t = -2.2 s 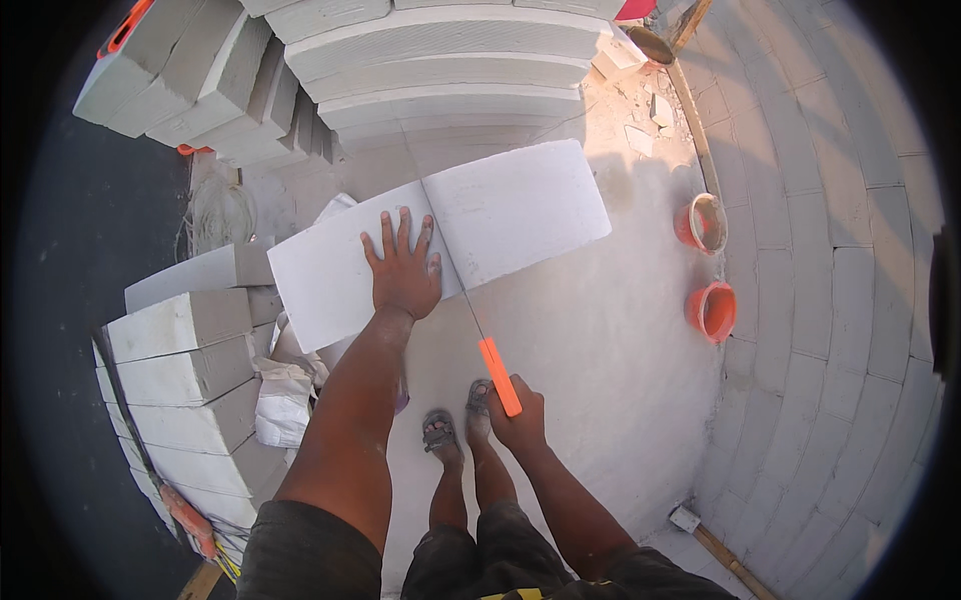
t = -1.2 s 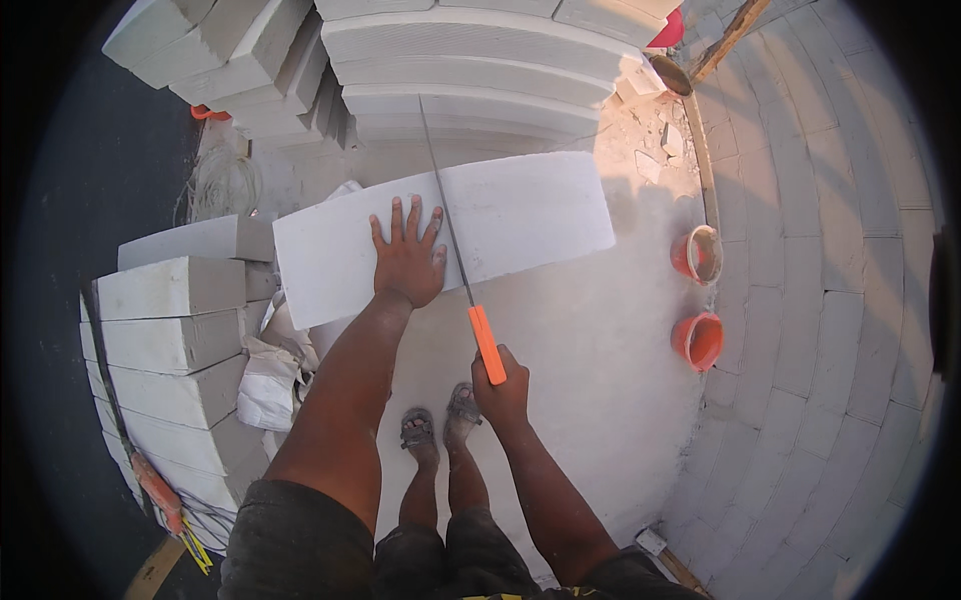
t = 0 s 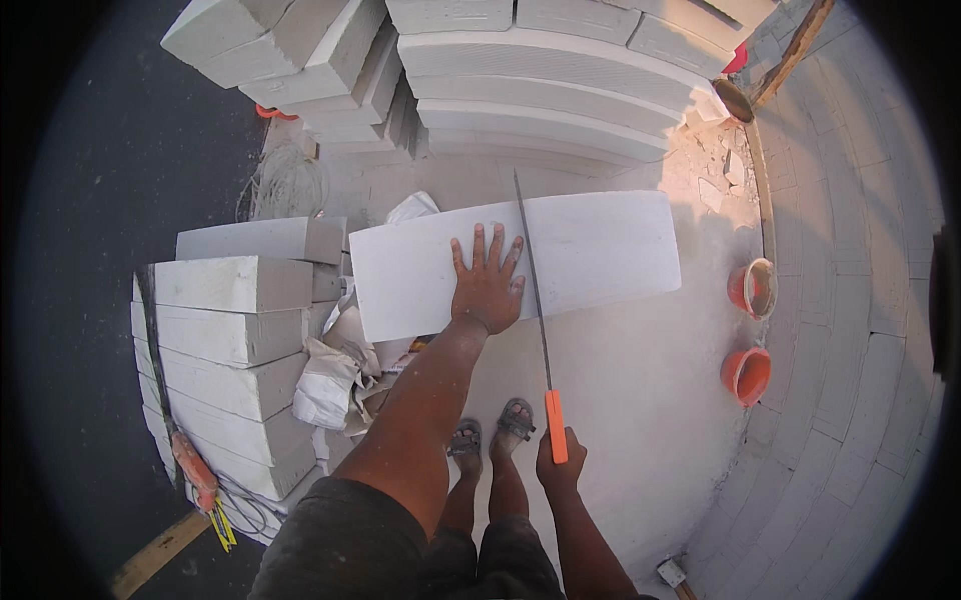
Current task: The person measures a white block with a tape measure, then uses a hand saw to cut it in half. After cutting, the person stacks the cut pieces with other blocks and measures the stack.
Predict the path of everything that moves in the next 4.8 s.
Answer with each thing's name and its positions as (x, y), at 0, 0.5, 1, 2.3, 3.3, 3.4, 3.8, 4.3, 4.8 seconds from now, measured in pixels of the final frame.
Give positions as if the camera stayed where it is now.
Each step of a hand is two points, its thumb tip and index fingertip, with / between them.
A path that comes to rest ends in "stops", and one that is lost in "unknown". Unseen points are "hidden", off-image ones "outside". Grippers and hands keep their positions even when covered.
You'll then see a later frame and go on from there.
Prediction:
hand saw with orange handle: (542, 330) (533, 267) (533, 290) (534, 270) (541, 321) (532, 251) (541, 313) (542, 324) (533, 317)
right hand: (546, 418)/(549, 426) (545, 380)/(550, 389) (543, 386)/(546, 396) (547, 386)/(546, 384) (552, 413)/(555, 419) (545, 370)/(548, 377) (547, 412)/(552, 422) (547, 398)/(550, 408) (544, 400)/(549, 406)

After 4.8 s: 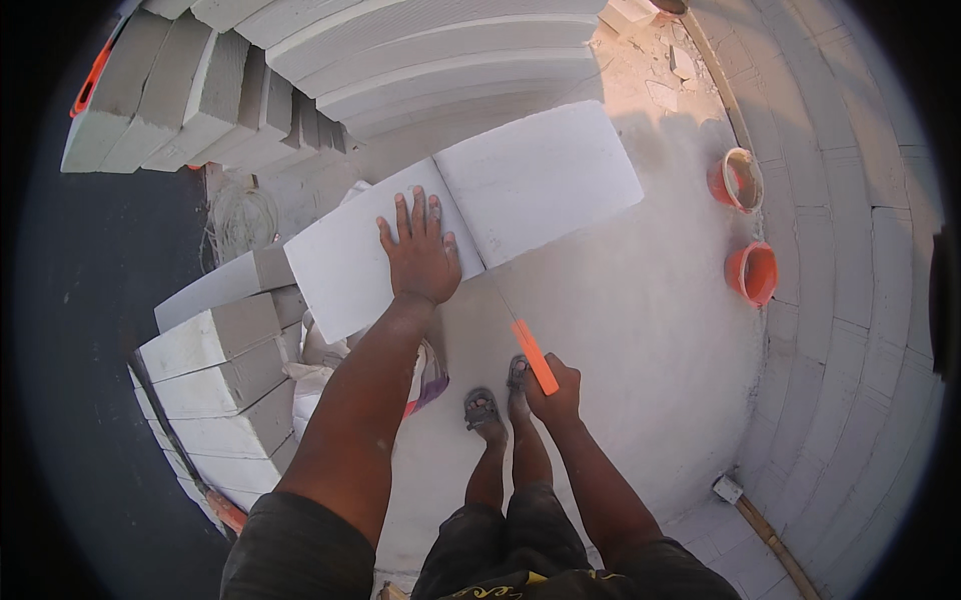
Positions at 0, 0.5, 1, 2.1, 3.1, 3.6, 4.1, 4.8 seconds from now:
hand saw with orange handle: (490, 276) (453, 220) (490, 304) (485, 289) (504, 300) (474, 216) (510, 314) (504, 297)
right hand: (525, 359)/(533, 365) (497, 333)/(504, 336) (508, 392)/(517, 381) (512, 390)/(520, 384) (532, 379)/(536, 383) (510, 327)/(514, 331) (529, 387)/(533, 395) (527, 377)/(531, 384)

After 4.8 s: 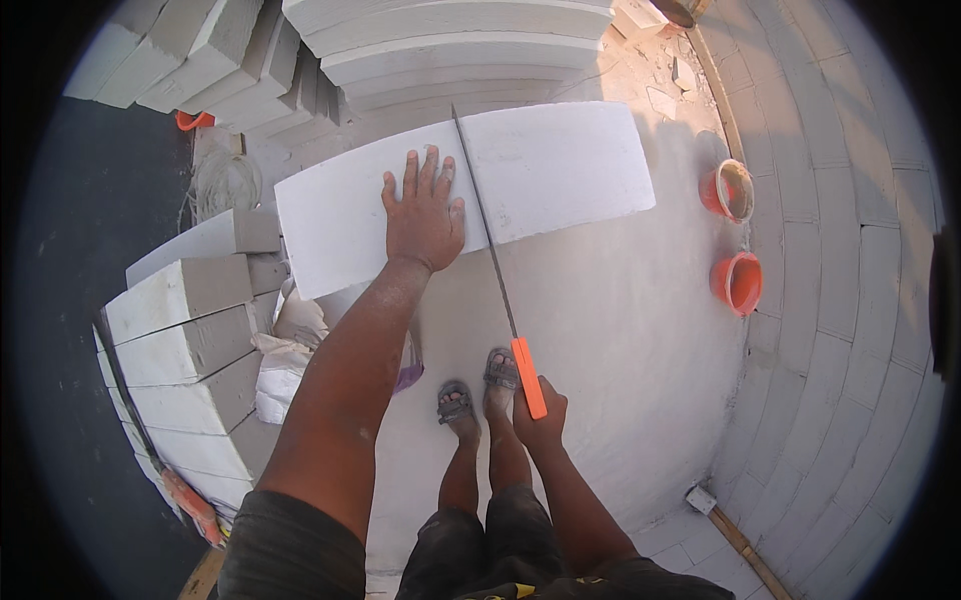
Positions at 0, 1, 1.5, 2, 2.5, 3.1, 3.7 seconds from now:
hand saw with orange handle: (497, 270) (499, 259) (492, 246) (486, 213) (499, 277) (499, 273) (501, 270)
right hand: (517, 357)/(520, 365) (525, 343)/(531, 357) (512, 340)/(510, 343) (516, 339)/(516, 342) (516, 347)/(517, 349) (511, 331)/(516, 340) (516, 355)/(517, 360)

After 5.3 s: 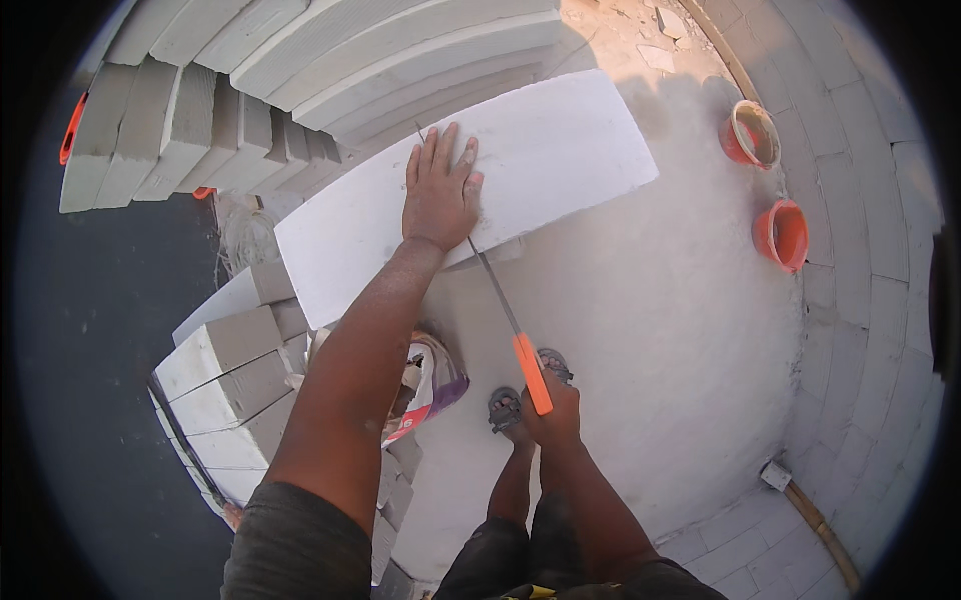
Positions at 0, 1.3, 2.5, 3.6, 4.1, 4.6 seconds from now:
hand saw with orange handle: (493, 282) (484, 283) (494, 312) (491, 297) (508, 336) (608, 406)
right hand: (526, 395)/(531, 390) (523, 393)/(524, 380) (526, 398)/(532, 394) (524, 398)/(530, 389) (556, 461)/(565, 463) (619, 481)/(626, 482)

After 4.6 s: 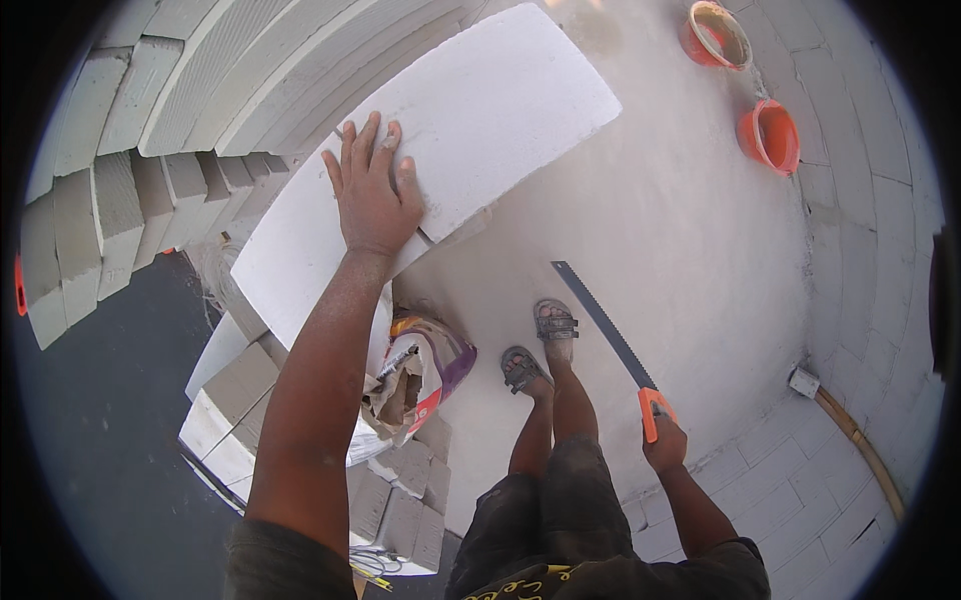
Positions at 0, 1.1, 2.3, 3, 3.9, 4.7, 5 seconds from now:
hand saw with orange handle: (619, 348) (590, 283) stops
white block half: (488, 112) (487, 113) (803, 223) (749, 250) outside (246, 486) (236, 482)
white block half: (315, 247) (315, 247) (334, 211) (341, 225) stops
left hand: (402, 164)/(395, 126) (415, 180)/(403, 146) (371, 220)/(326, 188) (412, 386)/(392, 377) (338, 593)/(314, 525) (287, 543)/(283, 514) (266, 528)/(262, 506)
right hand: (645, 425)/(652, 424) (545, 69)/(535, 91) (781, 299)/(847, 271) (771, 293)/(831, 227) unknown

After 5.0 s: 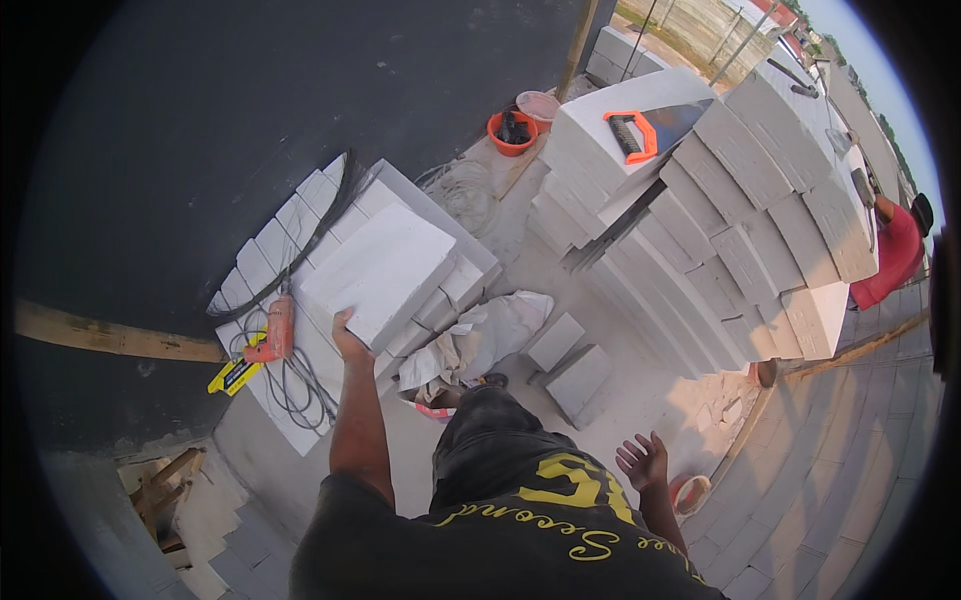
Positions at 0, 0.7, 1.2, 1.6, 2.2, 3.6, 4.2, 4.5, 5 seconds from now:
white block half: (554, 342) (554, 342) (554, 342) (552, 347) (555, 328) (385, 271) (378, 278) (373, 280) (352, 278)
left hand: (348, 310)/(355, 297) (341, 316)/(328, 329) (396, 272)/(370, 253) (393, 277)/(369, 256) (399, 277)/(373, 258) (346, 305)/(337, 317) (333, 315)/(331, 314) (324, 317)/(326, 312) (309, 317)/(308, 313)
right hand: (656, 430)/(635, 434) (639, 429)/(621, 435) (543, 360)/(555, 366) (544, 341)/(582, 357) (567, 340)/(599, 332) (411, 202)/(407, 214) (392, 214)/(395, 225) (435, 214)/(431, 230) (406, 237)/(428, 238)

